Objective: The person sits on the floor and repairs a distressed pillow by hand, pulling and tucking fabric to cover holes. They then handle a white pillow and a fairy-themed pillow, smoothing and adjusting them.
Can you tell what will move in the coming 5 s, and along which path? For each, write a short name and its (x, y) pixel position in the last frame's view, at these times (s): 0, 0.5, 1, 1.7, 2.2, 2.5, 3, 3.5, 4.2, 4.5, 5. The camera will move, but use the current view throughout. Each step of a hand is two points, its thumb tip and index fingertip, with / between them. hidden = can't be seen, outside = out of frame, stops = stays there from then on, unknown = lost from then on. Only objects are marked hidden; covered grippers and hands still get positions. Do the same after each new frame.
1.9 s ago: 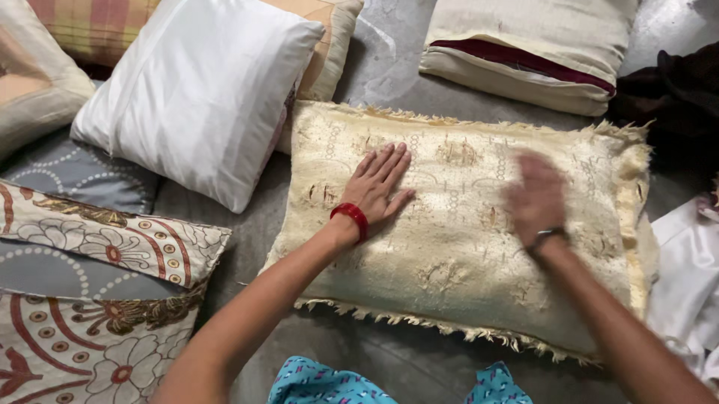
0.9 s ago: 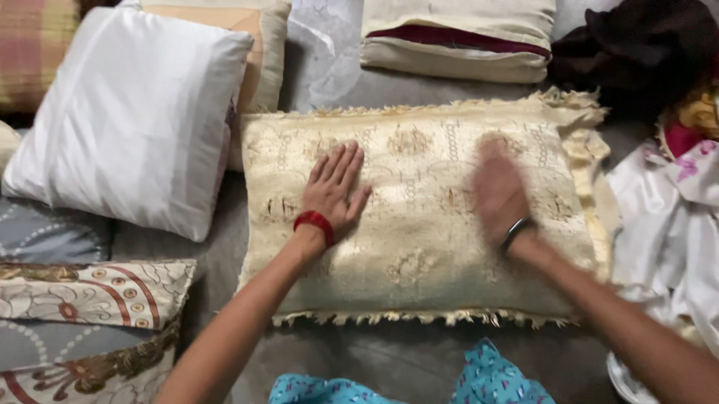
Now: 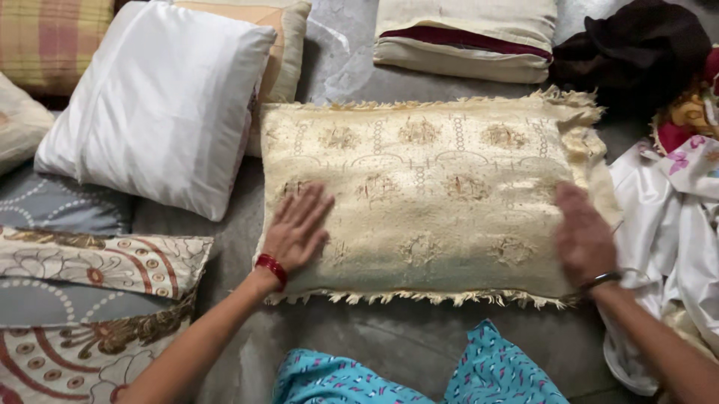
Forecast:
fringed cream and orange distressed pillow: (431, 198) (427, 206) (428, 204) (433, 210) (422, 208) (424, 210) (423, 202) (425, 206) (428, 215) stops
left hand: (327, 230)/(329, 193) (395, 214)/(383, 174) (400, 163)/(389, 130) (347, 135)/(327, 117) (373, 195)/(353, 163) (373, 196)/(354, 163) (335, 228)/(332, 190) (415, 233)/(405, 187) (390, 171)/(366, 138) (377, 154)/(359, 131) (306, 172)/(273, 154)
right hand: (558, 221)/(565, 186) (447, 204)/(446, 167) (430, 167)/(436, 137) (554, 154)/(565, 138) (580, 200)/(605, 185) (564, 178)/(594, 167) (523, 209)/(531, 173) (412, 218)/(418, 177) (435, 157)/(448, 126) (425, 145)/(427, 125) (550, 173)/(565, 160)

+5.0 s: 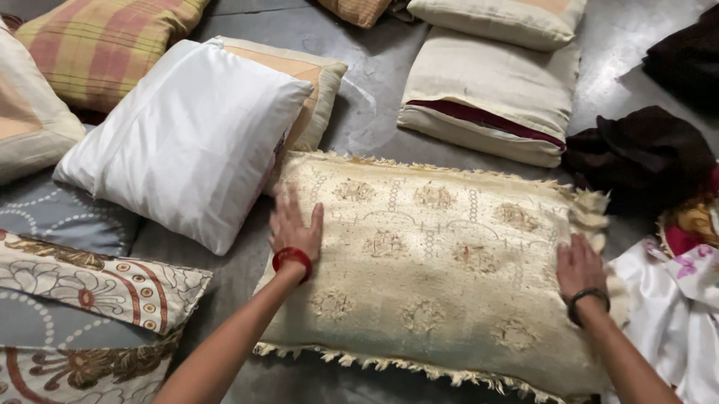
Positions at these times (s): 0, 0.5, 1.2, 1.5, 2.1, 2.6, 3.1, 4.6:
fringed cream and orange distressed pillow: (438, 269) (451, 210) (442, 265) (457, 264) (455, 264) (444, 267) (438, 265) (444, 265)
left hand: (322, 208)/(292, 186) (298, 177)/(296, 161) (364, 210)/(354, 178) (369, 227)/(361, 188) (350, 193)/(341, 171) (429, 282)/(428, 228) (425, 268)/(418, 213) (324, 260)/(305, 221)
right hand: (561, 241)/(577, 230) (603, 201)/(588, 190) (484, 220)/(490, 197) (485, 206)/(496, 174) (479, 181)/(481, 169) (442, 260)/(433, 224) (434, 239)/(434, 201) (547, 286)/(558, 263)

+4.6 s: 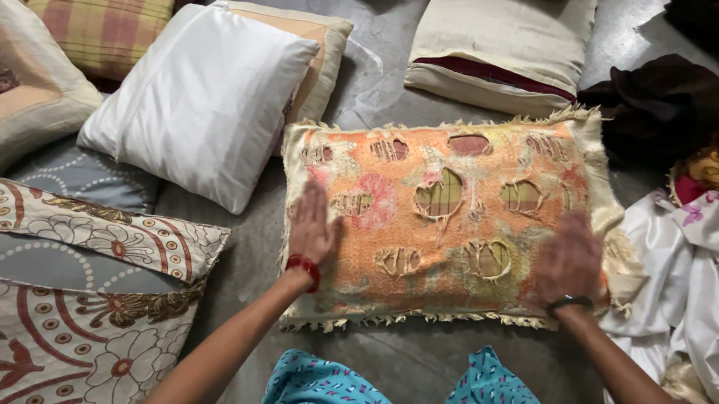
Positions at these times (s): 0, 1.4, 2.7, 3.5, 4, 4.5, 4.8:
left hand: (339, 218)/(320, 182) (434, 204)/(437, 186) (435, 187)/(428, 185) (441, 187)/(444, 178) (475, 251)/(475, 243) (483, 235)/(487, 220) (479, 240)/(484, 224)
right hand: (549, 241)/(560, 220) (448, 187)/(440, 178) (446, 189)/(448, 181) (449, 186)/(452, 179) (502, 253)/(503, 239) (488, 264)/(495, 253) (499, 250)/(499, 243)

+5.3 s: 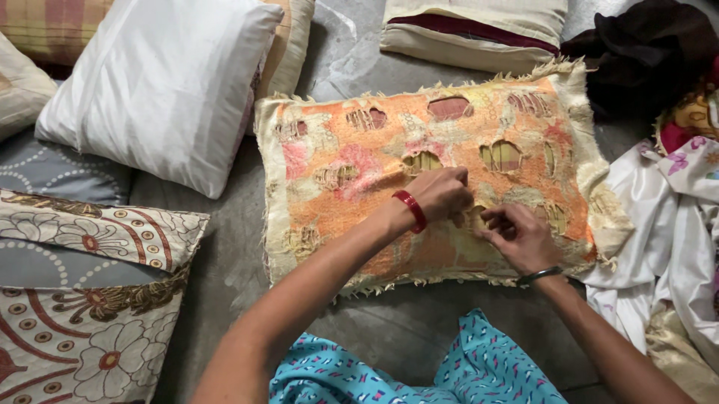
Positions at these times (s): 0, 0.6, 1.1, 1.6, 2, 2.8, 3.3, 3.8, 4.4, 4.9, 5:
left hand: (465, 216)/(462, 206) (456, 216)/(452, 211) (459, 195)/(454, 188) (464, 206)/(462, 198) (467, 207)/(463, 199) (470, 216)/(469, 208) (484, 203)/(479, 198) (488, 206)/(490, 197) (475, 202)/(473, 195) (472, 202)/(471, 193) (470, 208)/(466, 192)
right hand: (478, 232)/(485, 215) (487, 217)/(492, 215) (475, 216)/(478, 204) (479, 219)/(485, 209) (479, 215)/(482, 209) (486, 212)/(486, 210) (486, 218)/(486, 204) (484, 220)/(480, 209) (491, 212)/(490, 202) (480, 212)/(479, 203) (477, 213)/(477, 204)

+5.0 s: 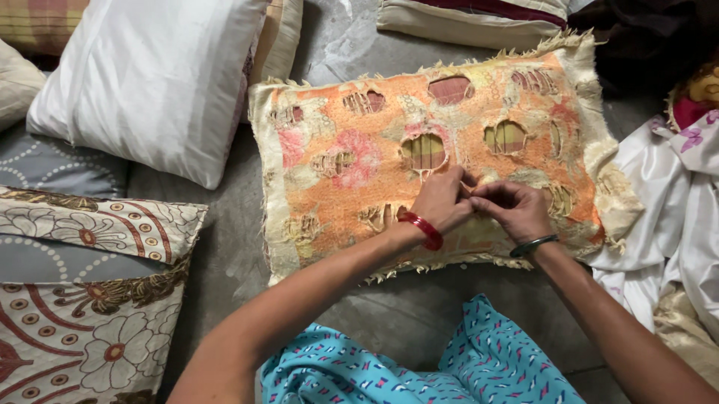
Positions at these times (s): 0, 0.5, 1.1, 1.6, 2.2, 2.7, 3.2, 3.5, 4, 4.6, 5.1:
left hand: (472, 198)/(468, 181) (453, 210)/(464, 178) (477, 204)/(477, 193) (480, 214)/(481, 200) (480, 194)/(474, 187) (480, 176)/(483, 169) (467, 196)/(467, 192) (477, 186)/(473, 179) (487, 186)/(481, 181) (493, 192)/(493, 187) (468, 184)/(487, 178)
right hand: (479, 201)/(479, 193) (471, 203)/(479, 193) (489, 197)/(489, 190) (495, 198)/(495, 191) (492, 199)/(498, 190) (494, 200)/(495, 184) (498, 202)/(496, 195) (494, 197)/(498, 187) (497, 198)/(493, 189) stops

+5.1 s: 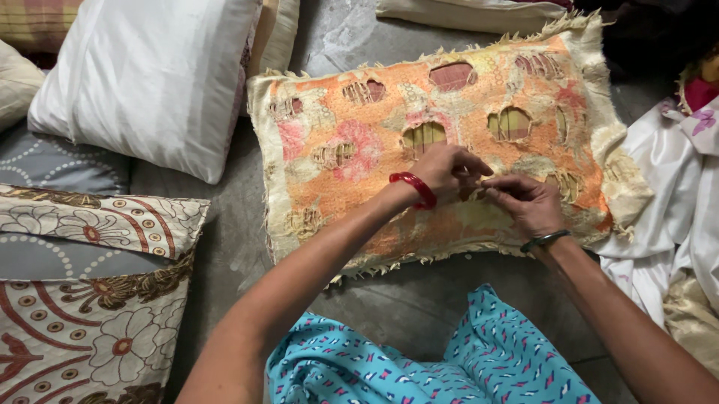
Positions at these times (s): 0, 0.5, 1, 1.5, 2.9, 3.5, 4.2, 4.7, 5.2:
left hand: (467, 176)/(487, 170) (481, 182)/(493, 179) (476, 179)/(472, 174) (484, 188)/(481, 180) (479, 174)/(475, 177) (470, 170)/(468, 167) (477, 168)/(465, 161) (487, 169)/(473, 164) (480, 181)/(489, 167)
right hand: (493, 194)/(490, 184) (495, 198)/(490, 189) (494, 189)/(492, 182) (496, 191)/(496, 183) (483, 184)/(496, 173) (487, 209)/(488, 201) (490, 181)/(495, 175) (491, 187)/(488, 177) (495, 183)/(495, 175)

